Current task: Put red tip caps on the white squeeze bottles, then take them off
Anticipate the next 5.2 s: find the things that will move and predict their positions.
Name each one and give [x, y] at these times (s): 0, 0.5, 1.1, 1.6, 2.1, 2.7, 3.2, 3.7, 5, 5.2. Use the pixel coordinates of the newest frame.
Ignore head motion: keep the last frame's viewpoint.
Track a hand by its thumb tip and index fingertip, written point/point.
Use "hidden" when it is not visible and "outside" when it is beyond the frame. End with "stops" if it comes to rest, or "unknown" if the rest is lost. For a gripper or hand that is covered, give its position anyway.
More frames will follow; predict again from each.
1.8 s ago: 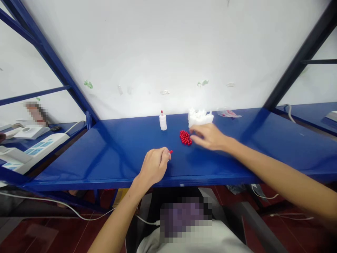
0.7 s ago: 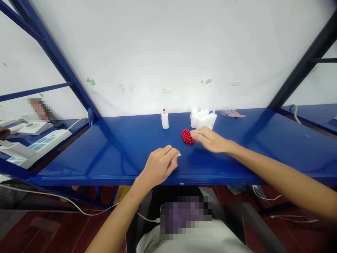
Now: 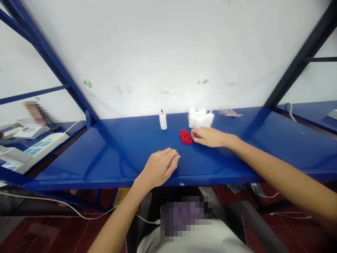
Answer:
white squeeze bottle: [177, 157] [175, 153] [175, 153] [207, 125] [207, 125] [207, 125] hidden hidden hidden hidden
white squeeze bottle: hidden hidden hidden [169, 162] [171, 156] [174, 157] [173, 159] [173, 160] [207, 124] [207, 125]
left hand: [177, 157]/[177, 162] [178, 158]/[181, 153] [180, 160]/[177, 139] [174, 158]/[175, 163] [179, 157]/[176, 157] [178, 158]/[178, 159] [180, 159]/[180, 159] [181, 159]/[181, 159] [180, 158]/[180, 153] [182, 159]/[182, 151]
right hand: [194, 139]/[196, 140] [184, 147]/[186, 147] [183, 150]/[183, 151] [211, 117]/[213, 121] [195, 129]/[197, 132] [180, 151]/[185, 155] [193, 137]/[196, 137] [194, 137]/[193, 137] [211, 114]/[212, 119] [208, 114]/[210, 119]

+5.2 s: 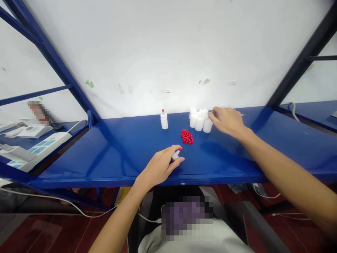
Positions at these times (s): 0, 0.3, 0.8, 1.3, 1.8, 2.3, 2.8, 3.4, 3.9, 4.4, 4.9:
white squeeze bottle: [164, 121] [164, 121] [164, 121] [164, 121] [164, 121] [164, 121] [162, 132] [157, 149] [157, 154] [167, 155] [173, 161]
white squeeze bottle: [175, 155] [174, 156] [174, 157] [174, 157] [178, 153] [208, 122] stops
red tip cap: [163, 110] [163, 110] [163, 110] [163, 110] [163, 110] [163, 110] [160, 121] [156, 136] [160, 139] [174, 147] [180, 156]
left hand: [183, 158]/[183, 151] [181, 158]/[178, 158] [183, 159]/[182, 152] [184, 160]/[183, 152] [183, 158]/[180, 146] [166, 120]/[161, 115] [166, 129]/[162, 123] [159, 147]/[160, 140] [161, 143]/[164, 148] [174, 155]/[174, 152] [177, 162]/[177, 159]
right hand: [210, 114]/[212, 118] [180, 154]/[182, 153] [194, 134]/[198, 138] [194, 136]/[195, 139] [185, 149]/[190, 152] [218, 114]/[224, 118] [214, 112]/[217, 118] [213, 113]/[215, 118] [212, 114]/[214, 119] [201, 124]/[203, 130] [181, 156]/[186, 158]

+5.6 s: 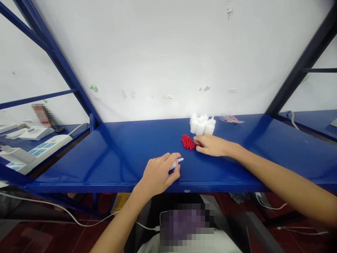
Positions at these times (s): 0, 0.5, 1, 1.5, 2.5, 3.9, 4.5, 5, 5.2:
white squeeze bottle: [174, 164] [173, 161] [175, 160] [202, 137] stops
white squeeze bottle: hidden hidden hidden [172, 156] [176, 163] [176, 162] [209, 130] hidden hidden
red tip cap: hidden hidden hidden [177, 150] [184, 158] hidden hidden hidden hidden
red tip cap: hidden hidden hidden hidden hidden hidden [174, 157] [178, 152] [183, 157]
left hand: [178, 166]/[180, 159] [177, 162]/[179, 158] [181, 162]/[179, 157] [177, 157]/[176, 156] [184, 166]/[180, 166] [185, 166]/[184, 157] [178, 159]/[169, 168] [178, 159]/[180, 156] [185, 167]/[185, 159]
right hand: [197, 147]/[201, 147] [197, 148]/[198, 148] [187, 155]/[186, 154] [202, 136]/[207, 140] [183, 162]/[185, 163] [185, 158]/[185, 158] [206, 130]/[207, 130] [192, 142]/[195, 144] [186, 157]/[189, 157]

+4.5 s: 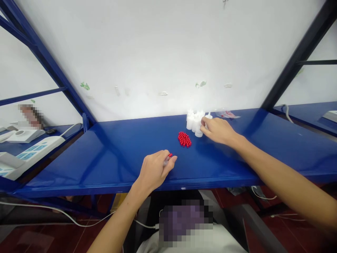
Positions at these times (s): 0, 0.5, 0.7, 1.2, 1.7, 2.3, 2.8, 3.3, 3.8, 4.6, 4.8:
red tip cap: [171, 155] [175, 150] [180, 155] hidden hidden hidden hidden hidden hidden hidden hidden
left hand: [175, 157]/[166, 166] [175, 157]/[177, 154] [182, 165]/[182, 156] [175, 162]/[180, 159] [178, 163]/[181, 158] [179, 163]/[181, 159] stops
right hand: [203, 126]/[203, 126] [189, 139]/[192, 141] [183, 155]/[186, 155] [183, 152]/[188, 158] [194, 142]/[198, 142] [193, 138]/[191, 138] [193, 136]/[192, 137] [192, 136]/[190, 139] [193, 138]/[188, 135] [190, 134]/[190, 135] [183, 153]/[182, 151]

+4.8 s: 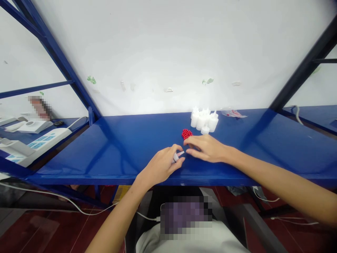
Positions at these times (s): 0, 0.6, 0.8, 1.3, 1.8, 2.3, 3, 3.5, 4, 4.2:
white squeeze bottle: [176, 157] [212, 125] [212, 124] [212, 124] hidden hidden hidden hidden hidden hidden
white squeeze bottle: hidden hidden [174, 152] [176, 157] [176, 156] [176, 156] [176, 155] [196, 126] [212, 124] [212, 124]
red tip cap: hidden hidden [177, 149] [183, 154] hidden hidden hidden hidden hidden hidden
left hand: [184, 160]/[183, 156] [178, 155]/[176, 161] [179, 153]/[181, 153] [186, 160]/[179, 162] [182, 157]/[184, 156] [182, 157]/[183, 157] [182, 157]/[183, 153] [178, 155]/[180, 152] [176, 154]/[178, 155] [179, 155]/[178, 159]
right hand: [187, 149]/[186, 147] [211, 121]/[212, 124] [208, 121]/[211, 123] [181, 157]/[184, 158] [196, 135]/[198, 137] [196, 135]/[196, 136] [193, 135]/[191, 137] [201, 129]/[201, 131] [211, 120]/[212, 122] [212, 119]/[213, 122]

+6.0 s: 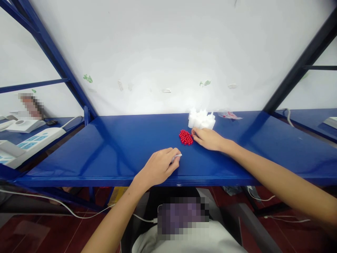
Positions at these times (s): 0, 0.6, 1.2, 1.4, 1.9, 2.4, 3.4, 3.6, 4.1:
white squeeze bottle: [203, 129] [203, 129] [203, 129] [203, 129] [203, 129] [205, 129] [200, 135] [201, 135] [203, 138]
white squeeze bottle: [175, 158] [175, 156] [210, 125] [210, 125] [210, 125] hidden hidden hidden hidden
left hand: [179, 158]/[179, 161] [179, 157]/[180, 156] [182, 158]/[181, 156] [181, 158]/[176, 164] [180, 158]/[170, 169] [179, 158]/[177, 162] [179, 158]/[178, 162] [182, 156]/[184, 153] [189, 144]/[189, 142]
right hand: [194, 136]/[194, 136] [190, 134]/[189, 136] [211, 117]/[209, 120] [213, 115]/[212, 118] [210, 116]/[210, 117] [206, 120]/[206, 121] [193, 127]/[199, 127] [198, 124]/[199, 127] [195, 131]/[201, 136]

